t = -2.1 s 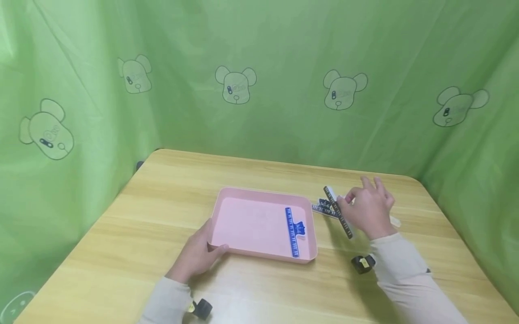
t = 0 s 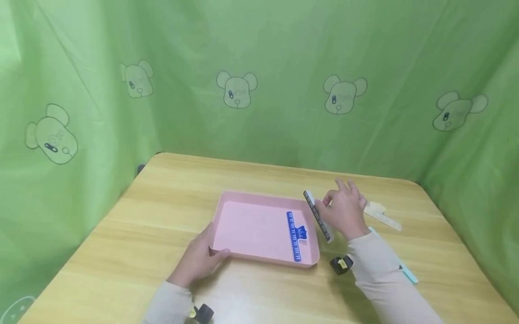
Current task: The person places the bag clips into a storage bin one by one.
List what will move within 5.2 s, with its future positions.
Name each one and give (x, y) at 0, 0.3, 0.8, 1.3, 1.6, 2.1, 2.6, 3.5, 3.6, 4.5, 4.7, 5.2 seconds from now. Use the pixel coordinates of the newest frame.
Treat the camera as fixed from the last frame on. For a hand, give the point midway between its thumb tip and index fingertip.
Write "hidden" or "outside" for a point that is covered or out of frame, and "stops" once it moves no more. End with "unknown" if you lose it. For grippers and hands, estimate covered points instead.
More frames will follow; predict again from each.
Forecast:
black piano-key bag clip: (319, 215) (317, 216) (313, 217) (309, 217) (306, 217) (301, 218) (297, 220) (290, 224) (289, 224) (284, 229) stops
right hand: (333, 205) (331, 205) (327, 206) (323, 207) (320, 207) (315, 207) (311, 208) (304, 212) (303, 214) (298, 219) stops

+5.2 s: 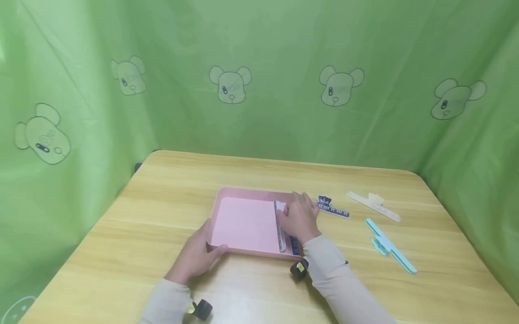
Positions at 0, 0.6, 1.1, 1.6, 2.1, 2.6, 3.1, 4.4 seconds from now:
right hand: (295, 215) (299, 216) (302, 218) (303, 218) (304, 211) (327, 203) (347, 201) (377, 198)

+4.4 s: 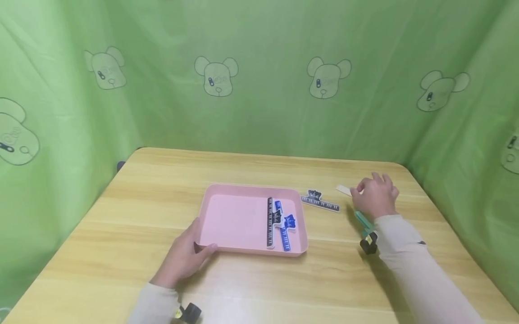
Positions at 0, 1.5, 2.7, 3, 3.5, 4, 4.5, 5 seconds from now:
cream translucent bag clip: (348, 192) (348, 192) (348, 192) (349, 204) (349, 203) (352, 204) (349, 203) (347, 202)
right hand: (367, 191) (377, 186) (377, 189) (378, 191) (379, 190) (379, 188) (378, 187) (374, 186)

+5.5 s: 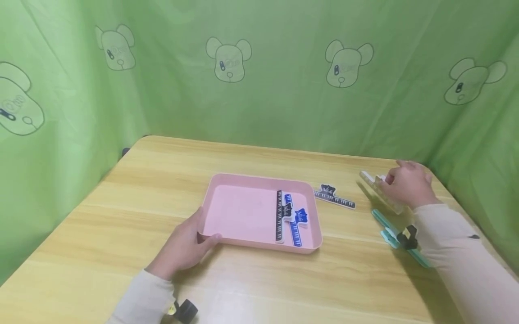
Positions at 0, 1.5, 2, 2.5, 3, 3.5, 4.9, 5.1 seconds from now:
cream translucent bag clip: (380, 191) (363, 189) (357, 189) (350, 190) (346, 193) (340, 194) (319, 193) (317, 192)
right hand: (393, 185) (378, 186) (371, 187) (364, 187) (360, 188) (354, 189) (334, 185) (331, 185)

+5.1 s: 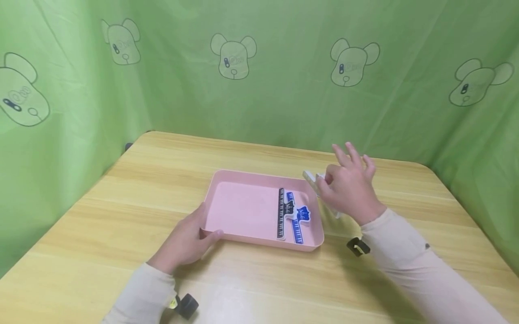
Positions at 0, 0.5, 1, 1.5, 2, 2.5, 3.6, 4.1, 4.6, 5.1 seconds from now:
cream translucent bag clip: (319, 191) (312, 190) (305, 190) (299, 193) (295, 196) (292, 200) (280, 196) (275, 198) (272, 202) (272, 208)
right hand: (334, 183) (327, 182) (320, 182) (314, 184) (309, 188) (303, 189) (292, 184) (289, 186) (286, 188) (285, 193)

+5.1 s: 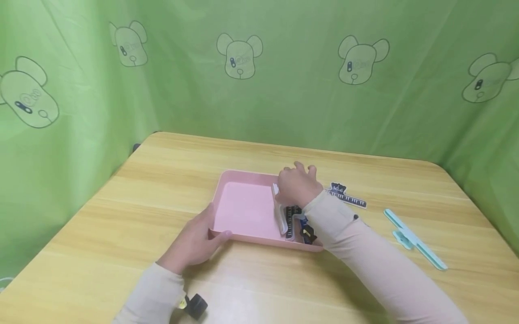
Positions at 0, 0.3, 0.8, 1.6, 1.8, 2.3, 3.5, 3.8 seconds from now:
right hand: (292, 193) (290, 194) (289, 199) (297, 199) (302, 195) (310, 186) (345, 181) (349, 182)

